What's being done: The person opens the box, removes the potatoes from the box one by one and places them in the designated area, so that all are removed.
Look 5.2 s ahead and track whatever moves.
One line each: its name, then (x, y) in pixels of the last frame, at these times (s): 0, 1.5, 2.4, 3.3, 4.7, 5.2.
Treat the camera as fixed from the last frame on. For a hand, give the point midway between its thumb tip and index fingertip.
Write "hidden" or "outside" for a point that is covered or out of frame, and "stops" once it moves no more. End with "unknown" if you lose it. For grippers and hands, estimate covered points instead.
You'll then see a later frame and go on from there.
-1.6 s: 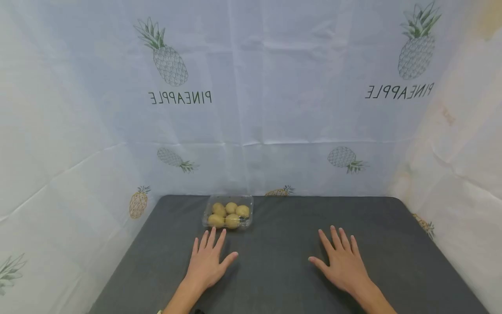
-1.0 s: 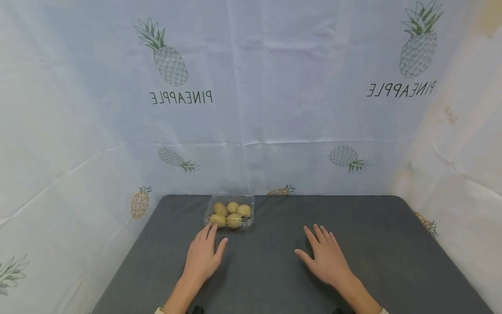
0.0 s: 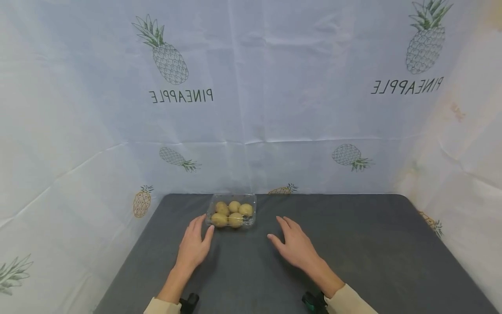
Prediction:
clear plastic clamshell box: (232, 213) (233, 212) (234, 213) (246, 215) (269, 216) (277, 216)
yellow potato: (235, 220) (235, 220) (237, 221) (249, 223) (273, 224) (281, 225)
yellow potato: (220, 220) (220, 220) (221, 220) (233, 222) (256, 223) (265, 224)
left hand: (207, 223) (212, 212) (216, 213) (228, 216) (252, 217) (261, 217)
right hand: (274, 228) (249, 214) (249, 213) (262, 216) (288, 218) (297, 219)

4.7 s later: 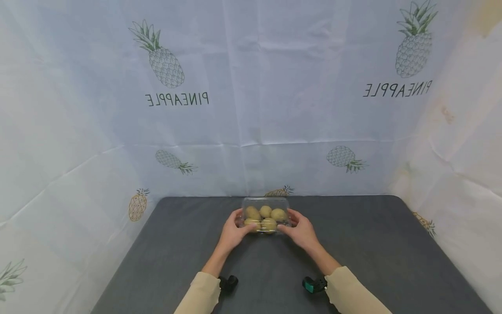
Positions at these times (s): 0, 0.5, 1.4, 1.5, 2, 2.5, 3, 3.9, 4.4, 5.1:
clear plastic clamshell box: (265, 217) (273, 217) (281, 218) stops
yellow potato: (269, 226) (277, 226) (286, 227) stops
yellow potato: (252, 224) (261, 225) (270, 226) stops
left hand: (248, 218) (257, 219) (265, 219) (265, 219) (265, 219) (265, 219) (265, 219) (263, 216) (265, 220) (266, 220)
right hand: (284, 219) (293, 220) (303, 221) (303, 222) (300, 223) (297, 223) (295, 222) (297, 219) (297, 218) (303, 208)

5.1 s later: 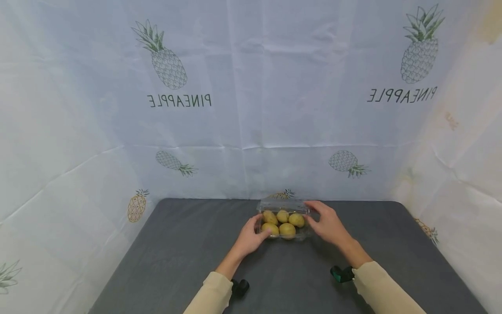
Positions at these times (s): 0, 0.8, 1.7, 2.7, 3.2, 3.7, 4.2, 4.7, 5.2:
right hand: (305, 212) (309, 202) (308, 195) (307, 198) (307, 200) (309, 202) (306, 206) (300, 212) (294, 220)

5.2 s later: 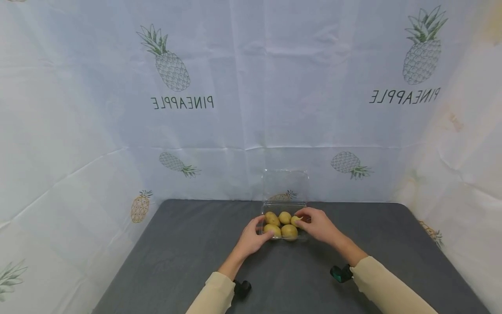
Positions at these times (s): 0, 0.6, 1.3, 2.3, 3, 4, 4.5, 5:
yellow potato: (289, 232) (289, 232) (289, 231) (288, 230) (290, 226) (309, 218) (321, 215) (330, 216)
right hand: (297, 222) (290, 227) (288, 232) (286, 232) (290, 226) (309, 219) (323, 215) (332, 218)

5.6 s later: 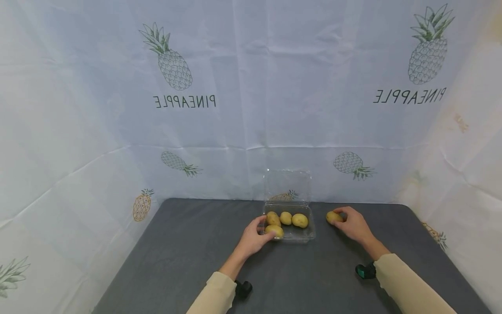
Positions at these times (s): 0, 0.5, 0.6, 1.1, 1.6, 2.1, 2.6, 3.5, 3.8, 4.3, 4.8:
right hand: (336, 220) (337, 220) (336, 218) (327, 212) (311, 215) (296, 219) (285, 223) (275, 229) (273, 230) (276, 229) (282, 226)

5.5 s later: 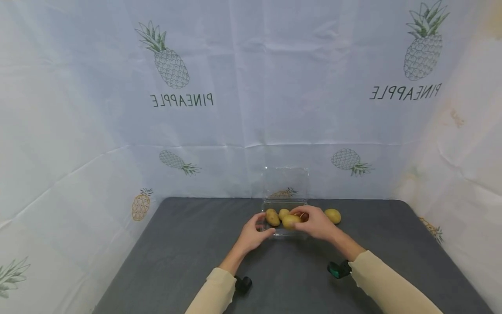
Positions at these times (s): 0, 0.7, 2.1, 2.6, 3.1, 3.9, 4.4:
yellow potato: (291, 222) (308, 221) (347, 213) (350, 215) (350, 217) (350, 218) hidden
right hand: (291, 222) (309, 221) (349, 212) (352, 215) (353, 217) (349, 213) (334, 212)

